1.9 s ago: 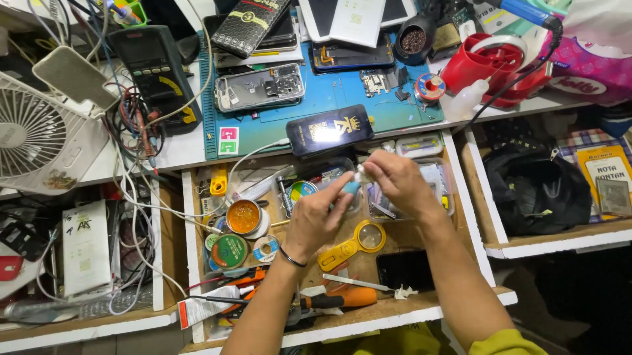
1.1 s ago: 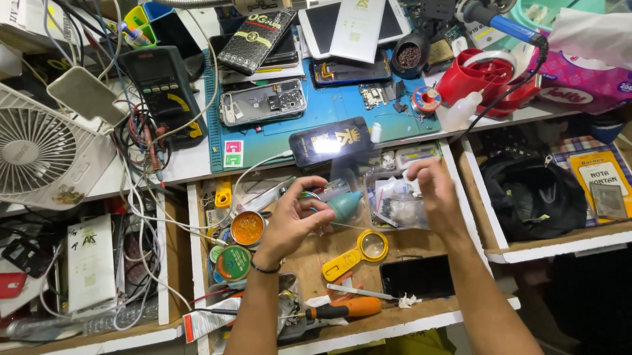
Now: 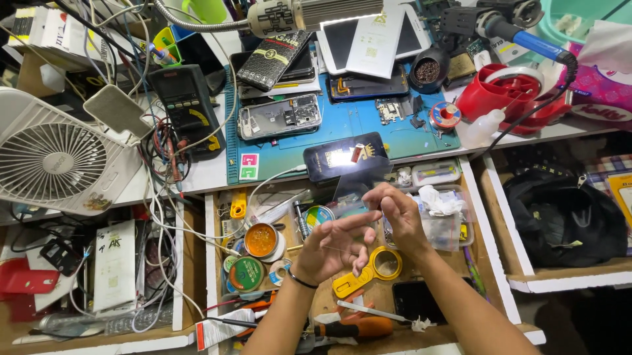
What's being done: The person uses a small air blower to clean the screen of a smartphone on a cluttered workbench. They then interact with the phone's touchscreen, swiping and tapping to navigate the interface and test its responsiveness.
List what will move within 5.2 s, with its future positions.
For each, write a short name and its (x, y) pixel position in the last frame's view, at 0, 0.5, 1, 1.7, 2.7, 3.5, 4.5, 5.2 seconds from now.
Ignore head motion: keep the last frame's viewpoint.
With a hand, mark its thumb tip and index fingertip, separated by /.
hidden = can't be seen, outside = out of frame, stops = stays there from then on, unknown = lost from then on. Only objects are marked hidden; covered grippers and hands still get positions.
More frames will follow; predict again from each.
clear glass screen protector: (355, 192) (350, 200) (350, 201) (349, 203) hidden (383, 225) (376, 211) (380, 215)
left hand: (325, 223)/(375, 215) (354, 222)/(323, 180) (349, 211)/(323, 177) (349, 214)/(327, 175) (411, 240)/(399, 214) (324, 127)/(332, 111) (345, 192)/(344, 119) (329, 180)/(331, 125)
right hand: (388, 198)/(362, 199) (419, 175)/(385, 188) (400, 177)/(385, 179) (385, 182)/(380, 186) (352, 303)/(344, 288) (384, 229)/(371, 230) (371, 236)/(367, 231) (372, 229)/(364, 231)

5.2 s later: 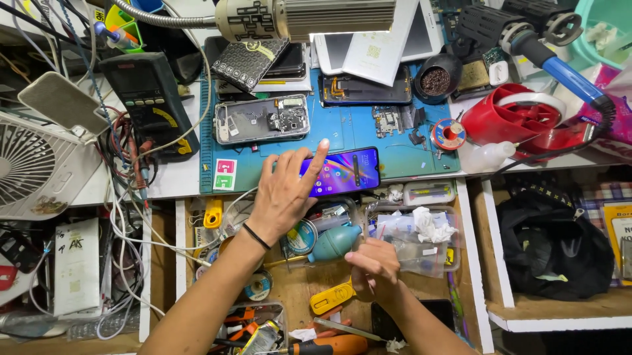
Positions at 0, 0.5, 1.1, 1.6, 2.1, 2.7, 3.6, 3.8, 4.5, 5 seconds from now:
clear glass screen protector: (367, 247) (368, 247) (368, 248) (362, 255) (363, 255) (362, 254) (350, 252) (344, 253) (328, 257) (330, 245)
left hand: (315, 196)/(321, 147) (316, 199)/(322, 145) (318, 204)/(326, 135) (292, 200)/(283, 133) (302, 220)/(289, 172) (300, 218)/(289, 172) (318, 183)/(322, 143) (319, 184)/(325, 149) (359, 171)/(372, 168) (376, 154)/(380, 164)
right hand: (358, 261)/(349, 265) (359, 262)/(349, 265) (357, 261)/(349, 264) (360, 261)/(347, 262) (358, 257)/(348, 259) (357, 257)/(348, 258) (358, 254)/(347, 257) (354, 258)/(340, 262) (322, 284)/(321, 280) (343, 238)/(338, 211)

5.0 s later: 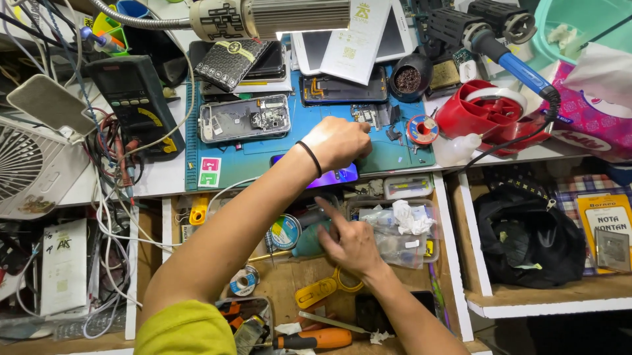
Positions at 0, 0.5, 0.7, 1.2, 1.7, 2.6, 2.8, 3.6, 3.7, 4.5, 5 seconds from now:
clear glass screen protector: (308, 237) (309, 230) (307, 230) (306, 230) (307, 230) (302, 234) (301, 234) (303, 234) (304, 234) (314, 230) (376, 208)
left hand: (353, 150)/(357, 159) (358, 150)/(361, 161) (361, 151)/(364, 158) (364, 152)/(365, 155) (353, 154)/(349, 158) (320, 157)/(311, 165) (305, 153)/(295, 162) (259, 154)/(253, 163) (251, 155)/(248, 164) (162, 176)/(174, 175) (233, 274)/(233, 274)
right hand: (321, 230)/(316, 204) (332, 212)/(336, 180) (329, 213)/(332, 178) (329, 215)/(332, 181) (330, 215)/(332, 180) (323, 225)/(315, 212) (325, 224)/(316, 212) (328, 223)/(318, 211) (328, 222)/(318, 210) (339, 216)/(328, 206) (407, 188)/(395, 177)

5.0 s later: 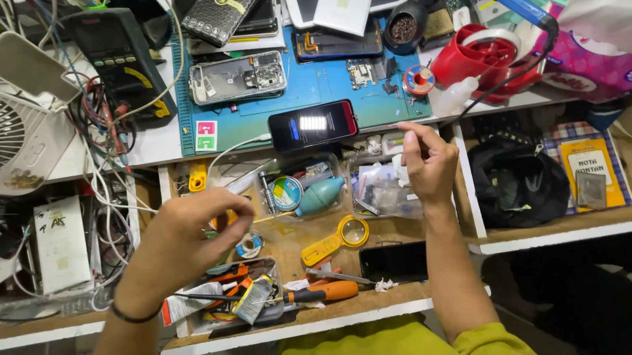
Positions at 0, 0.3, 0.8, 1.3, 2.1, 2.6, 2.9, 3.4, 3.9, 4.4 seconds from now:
clear glass screen protector: (380, 158) (358, 195) (357, 190) (398, 154) (392, 158) (393, 158) (373, 162) (332, 210) (333, 204) (328, 209)
left hand: (250, 222)/(250, 222) (294, 230)/(299, 224) (286, 191)/(291, 171) (328, 153)/(341, 79) (324, 153)/(339, 72) (324, 148)/(341, 70) (358, 188)/(349, 79) (330, 241)/(325, 178) (329, 240)/(329, 202) (308, 221)/(362, 228)
right hand: (410, 134)/(397, 126) (383, 218)/(374, 175) (386, 205)/(382, 162) (373, 159)/(430, 113) (370, 168)/(409, 127) (371, 168)/(413, 128) (353, 186)/(400, 128) (327, 244)/(347, 183) (371, 185)/(352, 159) (392, 169)/(364, 178)

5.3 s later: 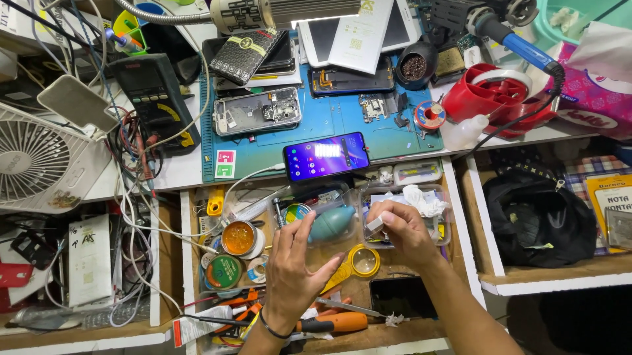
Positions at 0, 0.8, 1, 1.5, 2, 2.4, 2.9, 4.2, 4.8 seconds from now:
clear glass screen protector: (331, 242) (332, 236) (313, 218) (261, 228) (189, 247) (261, 223) (299, 201) (326, 210) (313, 162)
clear backing film with pull tab: hidden (379, 233) (384, 233) (390, 234) (393, 240) (400, 239) (403, 237) hidden (407, 233)
left hand: (340, 256)/(311, 212) (348, 265)/(326, 220) (332, 259)/(311, 217) (274, 252)/(259, 211) (189, 267)/(161, 226) (270, 242)/(204, 191) (302, 226)/(243, 165) (330, 243)/(319, 178) (301, 193)/(255, 120)
right hand: (382, 216)/(377, 231) (356, 226)/(352, 240) (348, 231)/(348, 246) (345, 235)/(346, 250) (341, 252)/(349, 263) (338, 276)/(356, 268) (332, 283)/(323, 283) (343, 233)/(349, 205) (347, 190)/(352, 153)

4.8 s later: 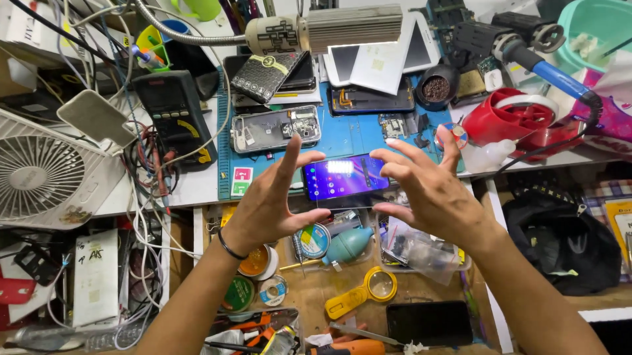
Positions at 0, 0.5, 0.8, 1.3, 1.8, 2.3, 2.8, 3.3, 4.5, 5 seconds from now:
clear glass screen protector: (346, 184) (339, 175) (342, 173) (344, 173) (345, 173) (346, 173) (346, 173) (346, 173) (347, 168) (345, 167)
left hand: (330, 215)/(295, 143) (315, 202)/(287, 137) (313, 203)/(287, 143) (313, 201)/(294, 144) (317, 201)/(300, 144) (317, 201)/(300, 143) (317, 201)/(299, 142) (317, 203)/(296, 141) stops
right hand: (376, 212)/(386, 177) (359, 201)/(359, 154) (356, 209)/(365, 152) (413, 175)/(409, 160) (404, 187)/(402, 162) (404, 190)/(402, 160) stops

